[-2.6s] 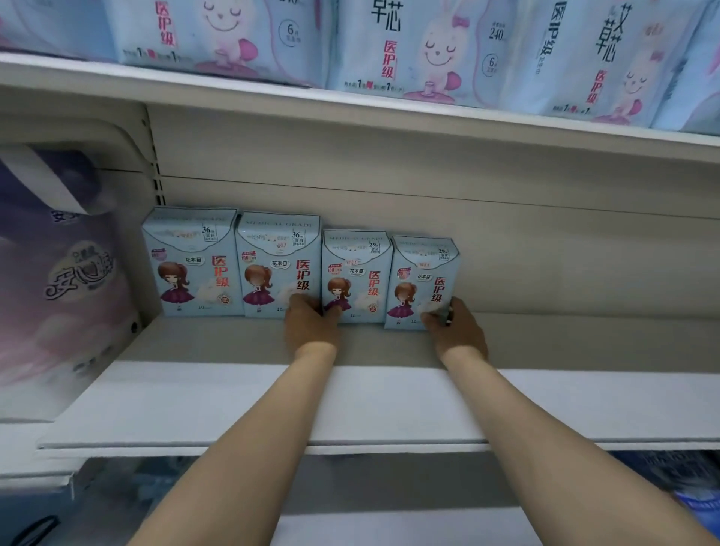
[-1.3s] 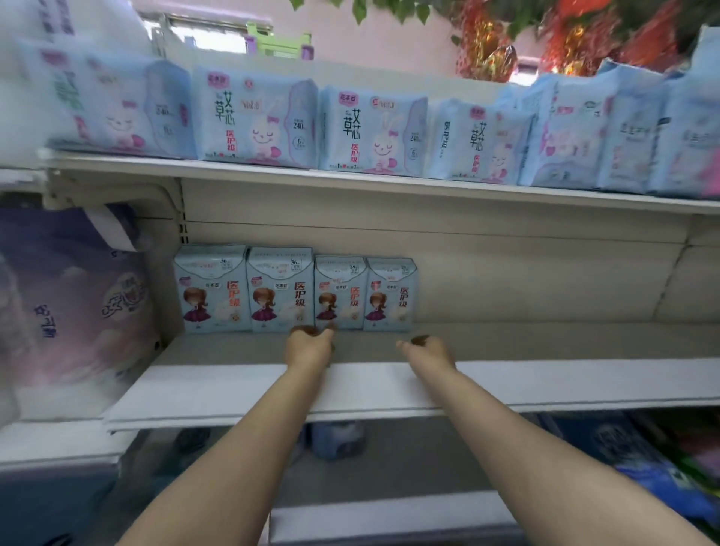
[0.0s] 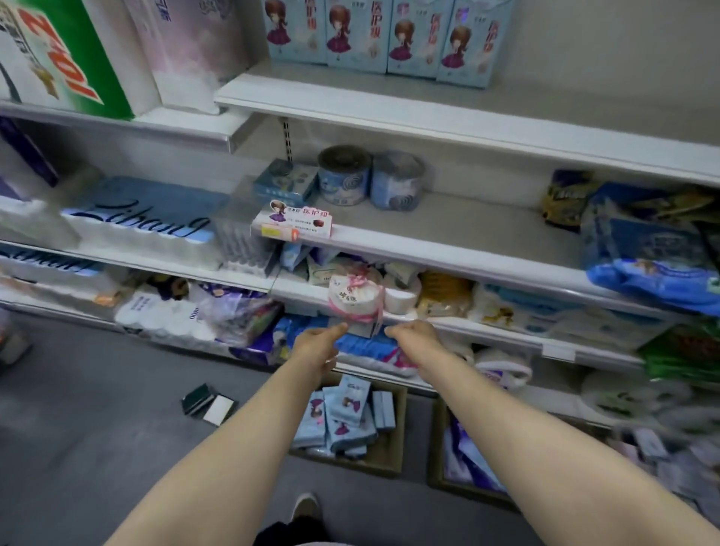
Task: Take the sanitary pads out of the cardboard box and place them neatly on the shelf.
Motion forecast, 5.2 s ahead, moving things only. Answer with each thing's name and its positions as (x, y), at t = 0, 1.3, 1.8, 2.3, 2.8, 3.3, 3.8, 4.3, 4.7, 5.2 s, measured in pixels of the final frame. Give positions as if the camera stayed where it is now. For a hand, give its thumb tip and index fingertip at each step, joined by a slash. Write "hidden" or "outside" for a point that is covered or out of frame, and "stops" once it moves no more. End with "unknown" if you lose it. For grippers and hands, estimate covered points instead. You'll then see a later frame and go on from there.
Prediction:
light blue sanitary pad pack with cartoon girl: (351, 399) (351, 399) (351, 399) (353, 398) (358, 409) (383, 416) (385, 422) (384, 419) (389, 414) (379, 396)
light blue sanitary pad pack with cartoon girl: (351, 429) (351, 429) (351, 429) (351, 429) (351, 429) (351, 429) (349, 421) (349, 418) (348, 417) (334, 400)
left hand: (349, 325)/(338, 333) (314, 387)/(307, 395) (328, 397)/(329, 407) (336, 395)/(333, 401) (333, 403)/(342, 411) (331, 418)/(333, 427) (342, 417)/(340, 434) (350, 416)/(346, 431) (354, 416)/(343, 430) (338, 405)/(326, 415)
right hand: (382, 330)/(385, 336) (354, 394)/(360, 399) (357, 405)/(364, 413) (356, 403)/(357, 407) (361, 404)/(365, 413) (385, 418)/(389, 418) (387, 423)/(390, 425) (386, 425)/(389, 424) (391, 417)/(395, 418) (383, 398)/(387, 403)

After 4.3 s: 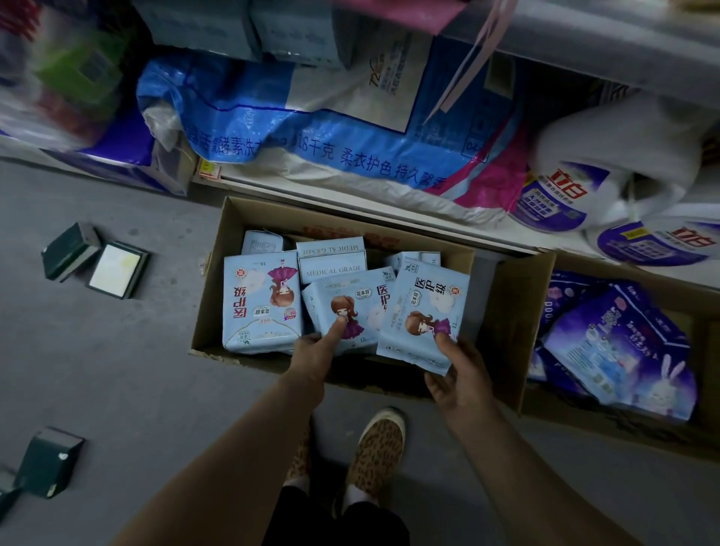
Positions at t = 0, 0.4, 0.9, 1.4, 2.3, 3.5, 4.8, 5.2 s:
light blue sanitary pad pack with cartoon girl: (424, 314) (438, 309) (444, 317) hidden hidden hidden hidden hidden
light blue sanitary pad pack with cartoon girl: (352, 308) (351, 308) (274, 355) hidden hidden hidden hidden hidden
left hand: (354, 317)/(345, 333) (363, 318)/(339, 334) (314, 342)/(284, 357) unknown
right hand: (433, 339)/(438, 332) (450, 331)/(455, 323) (464, 344)/(464, 339) unknown

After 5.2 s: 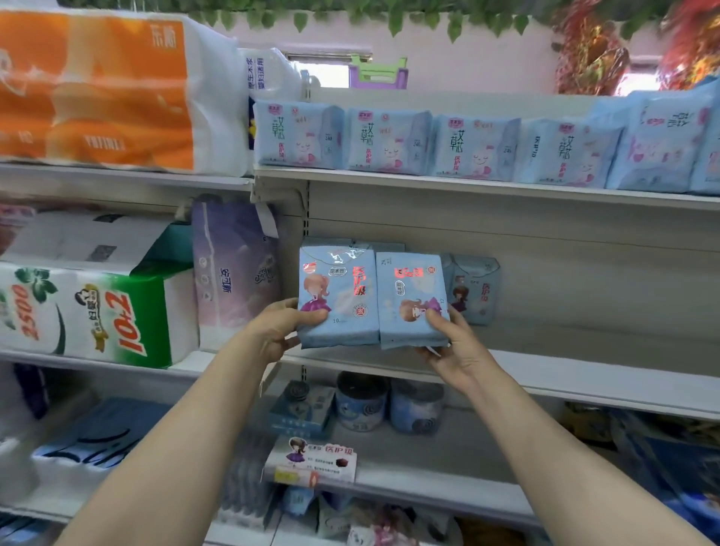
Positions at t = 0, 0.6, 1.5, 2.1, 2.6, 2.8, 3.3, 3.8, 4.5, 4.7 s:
light blue sanitary pad pack with cartoon girl: (412, 298) (399, 293) (399, 292) (386, 297) (385, 290) (390, 293) (397, 300) (396, 303) (397, 313) (399, 310)
light blue sanitary pad pack with cartoon girl: (339, 295) (325, 288) (321, 284) stops
left hand: (329, 317)/(321, 306) (315, 308)/(301, 292) (311, 307)/(304, 294) (343, 278)/(336, 280) (368, 313)/(363, 296) (370, 318)/(366, 284) (379, 316)/(373, 281) (374, 304)/(377, 285) (374, 306)/(385, 289) (377, 314)/(380, 286)
right hand: (423, 314)/(430, 300) (407, 307)/(419, 299) (410, 307)/(417, 298) (397, 311)/(404, 301) (413, 292)/(399, 296) (429, 281)/(406, 291) (459, 280)/(411, 290) (456, 281)/(407, 295) (423, 303)/(417, 297) (426, 317)/(428, 289)

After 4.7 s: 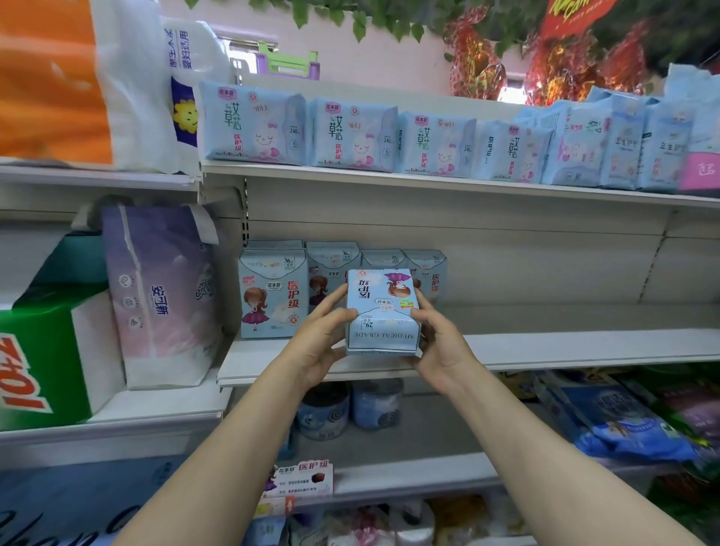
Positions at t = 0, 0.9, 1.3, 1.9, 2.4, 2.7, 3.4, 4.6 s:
light blue sanitary pad pack with cartoon girl: (382, 311) (425, 312) (423, 291) (413, 286) (398, 293) (395, 291) (392, 290) hidden
left hand: (359, 317)/(354, 288) (403, 271)/(394, 302) (395, 263)/(392, 281) (395, 293)/(384, 300) (385, 316)/(377, 303) (384, 312)/(374, 299) (384, 310)/(364, 312) outside
right hand: (407, 314)/(404, 286) (439, 262)/(422, 280) (475, 255)/(445, 278) (429, 295)/(426, 292) (412, 309)/(408, 295) (407, 310)/(408, 287) (424, 318)/(425, 320) outside

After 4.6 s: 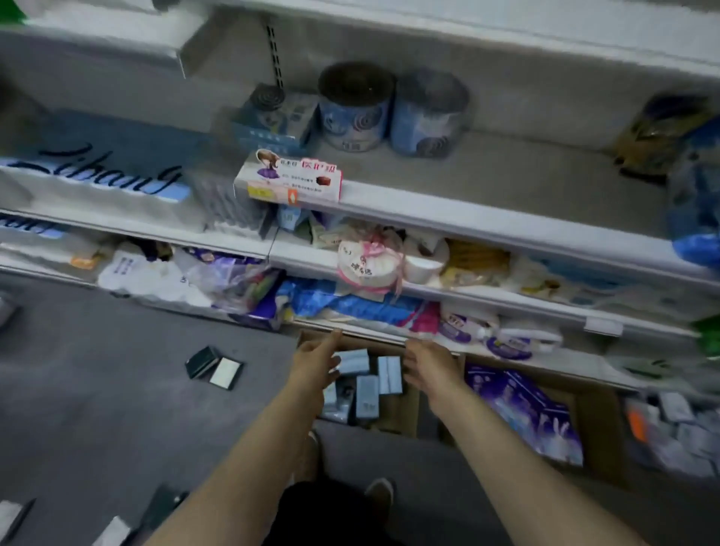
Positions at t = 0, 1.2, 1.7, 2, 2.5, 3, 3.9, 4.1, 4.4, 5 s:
light blue sanitary pad pack with cartoon girl: (328, 393) (312, 379) (317, 381) (328, 383) (335, 398) (338, 397) (343, 370) (343, 371) (341, 370) (327, 363)
left hand: (340, 332)/(339, 345) (300, 383)/(295, 391) (306, 380)/(307, 390) (311, 384)/(312, 398) (321, 393)/(323, 385) (326, 395)/(328, 399) (337, 380)/(334, 377) (336, 381)/(334, 376) (335, 380)/(332, 376) (318, 373)/(318, 368)
right hand: (405, 343)/(400, 344) (333, 395)/(330, 397) (328, 381)/(332, 383) (336, 375)/(348, 368) (343, 380)/(351, 359) (363, 370)/(358, 376) (378, 384)/(403, 381) (375, 389)/(401, 383) (379, 382)/(403, 380) (392, 363)/(401, 364)

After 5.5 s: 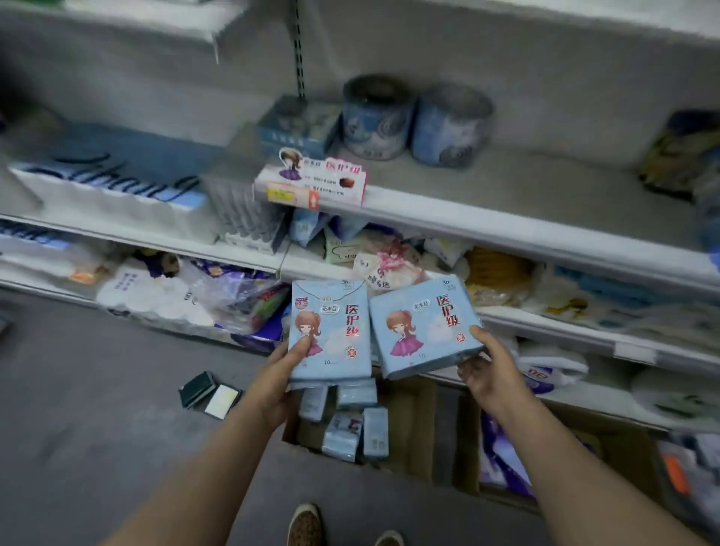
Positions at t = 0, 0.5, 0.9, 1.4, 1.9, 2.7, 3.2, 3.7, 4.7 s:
light blue sanitary pad pack with cartoon girl: (330, 332) (342, 188) (383, 32) outside outside outside outside outside outside
wide light blue sanitary pad pack with cartoon girl: (426, 325) (501, 196) (637, 31) outside outside outside outside outside outside
left hand: (313, 346)/(318, 343) (313, 206)/(318, 208) (341, 38)/(336, 66) outside outside outside outside outside outside
right hand: (465, 331)/(461, 336) (563, 222)/(536, 222) (707, 50)/(630, 85) outside outside unknown

